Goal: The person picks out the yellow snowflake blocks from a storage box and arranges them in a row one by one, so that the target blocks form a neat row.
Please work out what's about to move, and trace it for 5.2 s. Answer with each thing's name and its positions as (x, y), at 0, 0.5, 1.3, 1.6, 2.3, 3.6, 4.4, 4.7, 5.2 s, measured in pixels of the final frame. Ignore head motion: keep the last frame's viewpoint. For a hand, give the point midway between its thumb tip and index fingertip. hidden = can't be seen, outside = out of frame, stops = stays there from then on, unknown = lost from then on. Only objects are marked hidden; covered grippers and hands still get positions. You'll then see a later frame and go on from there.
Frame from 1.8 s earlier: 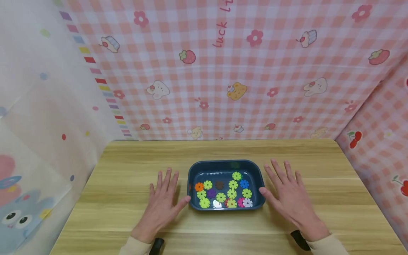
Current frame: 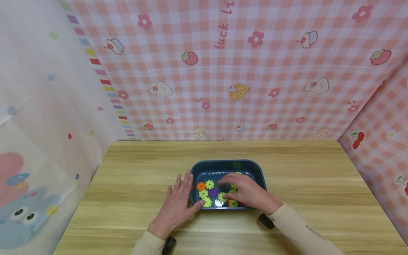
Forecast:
yellow snowflake block: (222, 197) (222, 197) (223, 197) (223, 196) (228, 187) (210, 228) (206, 238) stops
right hand: (219, 188) (218, 193) (218, 195) (218, 194) (223, 186) (207, 226) (203, 235) stops

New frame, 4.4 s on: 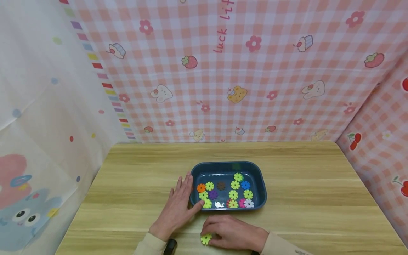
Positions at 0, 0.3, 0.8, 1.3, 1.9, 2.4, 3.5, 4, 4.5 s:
right hand: (204, 236) (203, 237) (204, 237) (214, 223) (229, 191) (229, 190) (224, 192) stops

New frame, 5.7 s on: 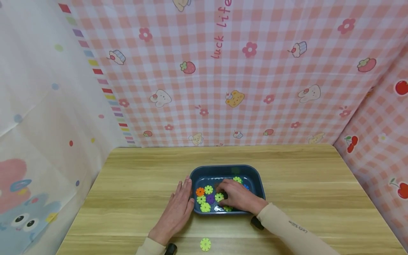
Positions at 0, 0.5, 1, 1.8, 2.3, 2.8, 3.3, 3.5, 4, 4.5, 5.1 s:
yellow snowflake block: (219, 197) (219, 197) (219, 196) (222, 191) (223, 200) (221, 214) (220, 231) (220, 235) (219, 241) (218, 243) (218, 244)
right hand: (215, 196) (215, 196) (214, 194) (218, 191) (219, 198) (218, 213) (217, 229) (217, 232) (215, 237) (213, 239) (214, 240)

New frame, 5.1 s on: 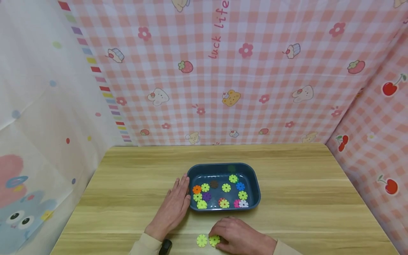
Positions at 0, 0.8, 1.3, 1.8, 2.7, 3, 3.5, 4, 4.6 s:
yellow snowflake block: (224, 204) (224, 204) (224, 204) (224, 204) (224, 203) (224, 204) (224, 196) stops
right hand: (210, 237) (214, 229) (220, 211) (222, 197) (218, 197) (218, 196) (218, 189) (220, 193) (221, 194)

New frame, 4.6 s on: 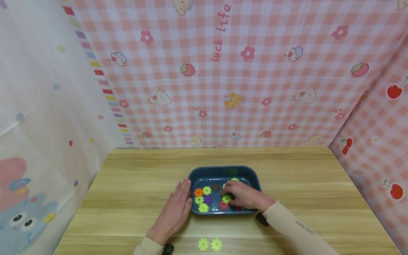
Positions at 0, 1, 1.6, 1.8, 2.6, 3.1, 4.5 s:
yellow snowflake block: (226, 199) (227, 197) (230, 203) (230, 208) (229, 228) (229, 237) (228, 243)
right hand: (223, 197) (223, 196) (226, 203) (226, 207) (225, 225) (224, 235) (223, 239)

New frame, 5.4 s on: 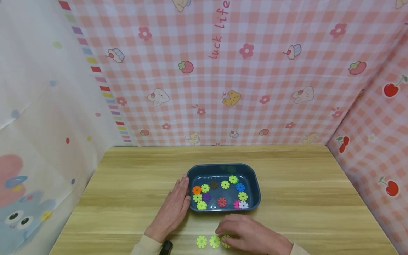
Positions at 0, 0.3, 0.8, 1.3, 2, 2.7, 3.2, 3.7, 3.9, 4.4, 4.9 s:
yellow snowflake block: (201, 205) (201, 205) (201, 205) (201, 205) (201, 205) (201, 205) (201, 205) (202, 203) (203, 201) (206, 199) (210, 199)
right hand: (216, 232) (214, 220) (207, 205) (202, 199) (198, 199) (198, 202) (199, 203) (199, 202) (200, 200) (202, 197) (207, 197)

